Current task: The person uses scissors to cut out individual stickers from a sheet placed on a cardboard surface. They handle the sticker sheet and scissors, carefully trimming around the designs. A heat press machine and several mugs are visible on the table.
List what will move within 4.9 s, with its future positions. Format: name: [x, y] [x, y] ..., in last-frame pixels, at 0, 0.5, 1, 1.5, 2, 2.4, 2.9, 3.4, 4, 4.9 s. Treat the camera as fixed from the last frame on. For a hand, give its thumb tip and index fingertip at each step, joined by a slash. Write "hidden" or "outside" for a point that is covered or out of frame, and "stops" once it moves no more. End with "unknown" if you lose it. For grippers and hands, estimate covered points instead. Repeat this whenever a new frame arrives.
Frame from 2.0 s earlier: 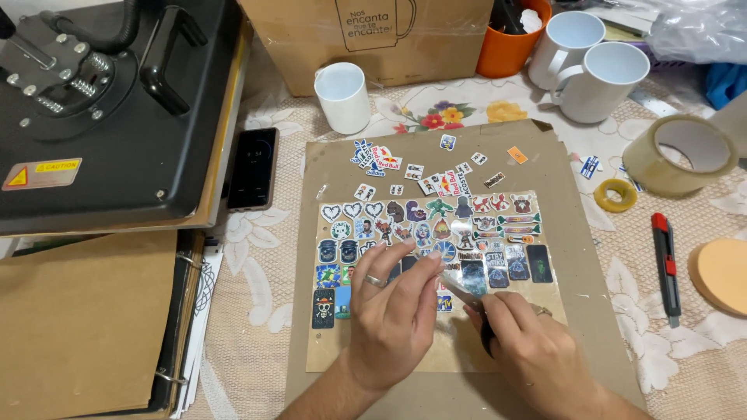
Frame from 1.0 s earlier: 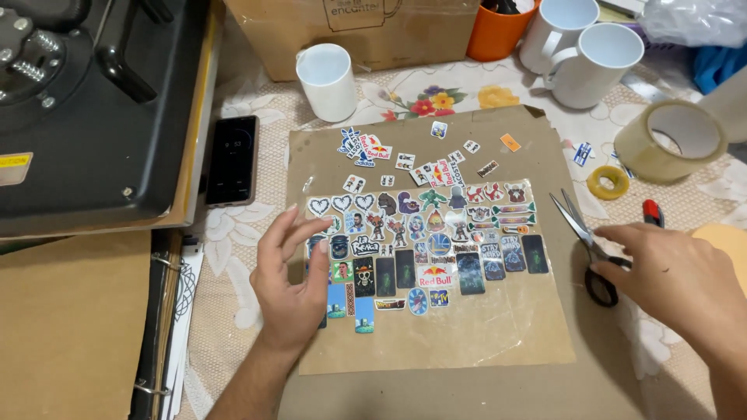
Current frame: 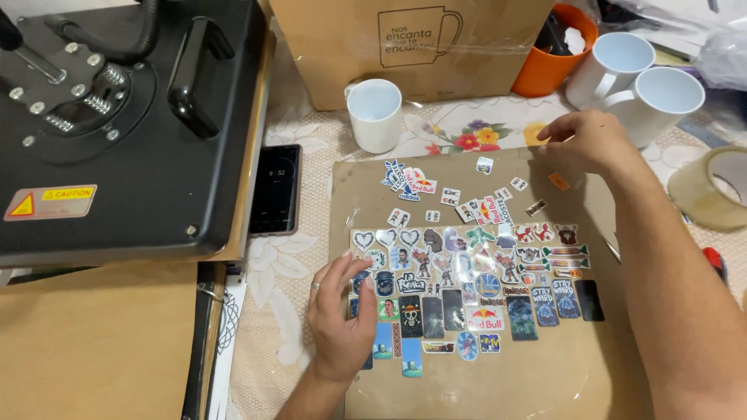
blue and yellow MTV sticker: [484, 166] [483, 165] [509, 161] [512, 409] outside [512, 407] [683, 234] [537, 301] [427, 339] [442, 348]
left hand: [366, 281]/[347, 255] [359, 280]/[341, 253] [355, 281]/[343, 251] [490, 405]/[476, 401] outside [483, 394]/[450, 379] outside/[451, 322] [387, 356]/[338, 276] [372, 396]/[354, 341] outside/[431, 348]
right hand: [540, 148]/[542, 143] [482, 174]/[484, 153] [510, 164]/[507, 150] [548, 397]/[527, 402] outside/[533, 419] [529, 401]/[515, 389] [698, 242]/[704, 230] [553, 302]/[551, 277] [432, 336]/[433, 326] [450, 347]/[446, 323]

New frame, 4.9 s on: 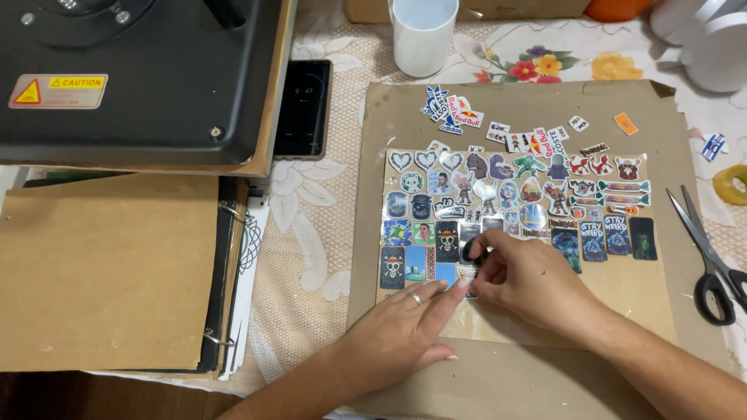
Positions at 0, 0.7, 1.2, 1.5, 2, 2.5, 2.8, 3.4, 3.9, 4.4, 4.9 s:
black-handled scissors: [712, 259] [723, 261] [732, 277] outside [702, 300] [685, 288] [678, 291] [595, 317] [591, 305] [584, 294] [707, 280]
left hand: [451, 358]/[463, 284] [462, 365]/[478, 296] [481, 312]/[475, 227] [520, 265]/[526, 259] [597, 297]/[601, 294] [596, 316]/[596, 290] [558, 274]/[564, 268] [555, 264]/[560, 261] [557, 268]/[559, 258] [561, 264]/[578, 255] [483, 258]/[491, 230]
right hand: [479, 286]/[477, 262] [692, 275]/[709, 252] [720, 319]/[737, 274] [685, 354]/[704, 318] [596, 311]/[631, 308] [592, 301]/[625, 304] [583, 331]/[601, 294] [537, 357]/[562, 331] [537, 332]/[579, 331] [575, 294]/[586, 301] [680, 310]/[702, 274]

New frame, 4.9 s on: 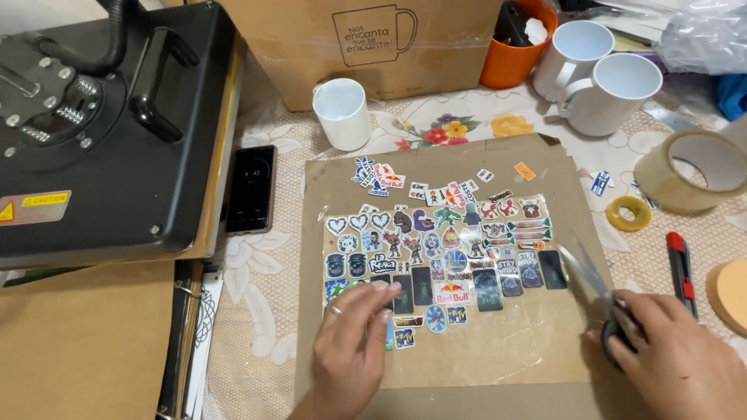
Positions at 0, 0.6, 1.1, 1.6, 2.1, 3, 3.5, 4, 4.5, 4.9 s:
black-handled scissors: [609, 303] hidden hidden [589, 297] stops
small white sticker with two figures: [400, 208] [400, 208] [400, 208] [400, 208] [400, 208] [400, 208] [399, 204] [444, 315] [462, 389] [455, 370]
white square sticker with black lettering: [418, 190] [418, 190] [413, 175] [439, 158] stops
tiny white sticker with black marks: [486, 176] hidden hidden hidden [468, 175] [468, 171] stops
left hand: [385, 310]/[382, 287] [336, 304]/[313, 274] [335, 310]/[308, 280] [355, 312]/[322, 269] [393, 347]/[352, 263] [392, 371]/[364, 272] [393, 370]/[361, 269] [407, 350]/[346, 300] [448, 381]/[401, 395] [441, 363]/[384, 338]
right hand: [602, 334]/[616, 296] [429, 190]/[425, 184] [414, 175]/[417, 174] [472, 179]/[462, 165] [478, 169]/[477, 172] [464, 179]/[467, 176] [409, 204]/[402, 203] [461, 308]/[459, 313] [490, 387]/[472, 384] [462, 367]/[462, 356]

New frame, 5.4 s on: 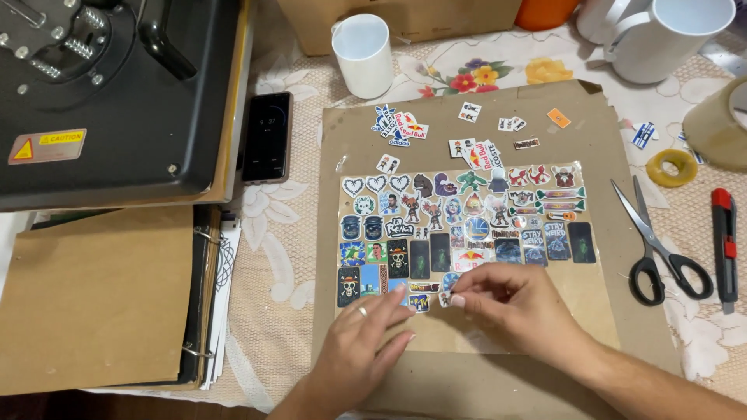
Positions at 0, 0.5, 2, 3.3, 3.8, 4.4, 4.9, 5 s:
black smartphone: [267, 138] [267, 138] [267, 138] [273, 133] [312, 172] [340, 195] stops
small white sticker with two figures: [446, 300] [437, 304] [429, 310] stops
left hand: [413, 329]/[401, 289] [425, 351]/[419, 302] [413, 306]/[417, 294] [307, 160]/[237, 135] [334, 224]/[255, 177] [354, 251]/[255, 243] [354, 249]/[247, 247] [354, 248]/[248, 246]
right hand: [455, 300]/[453, 293] [446, 304]/[459, 286] [472, 295]/[477, 286] [483, 263]/[477, 262] [357, 138]/[349, 130] [339, 224]/[347, 172] [335, 226]/[343, 174] [333, 226]/[343, 173]

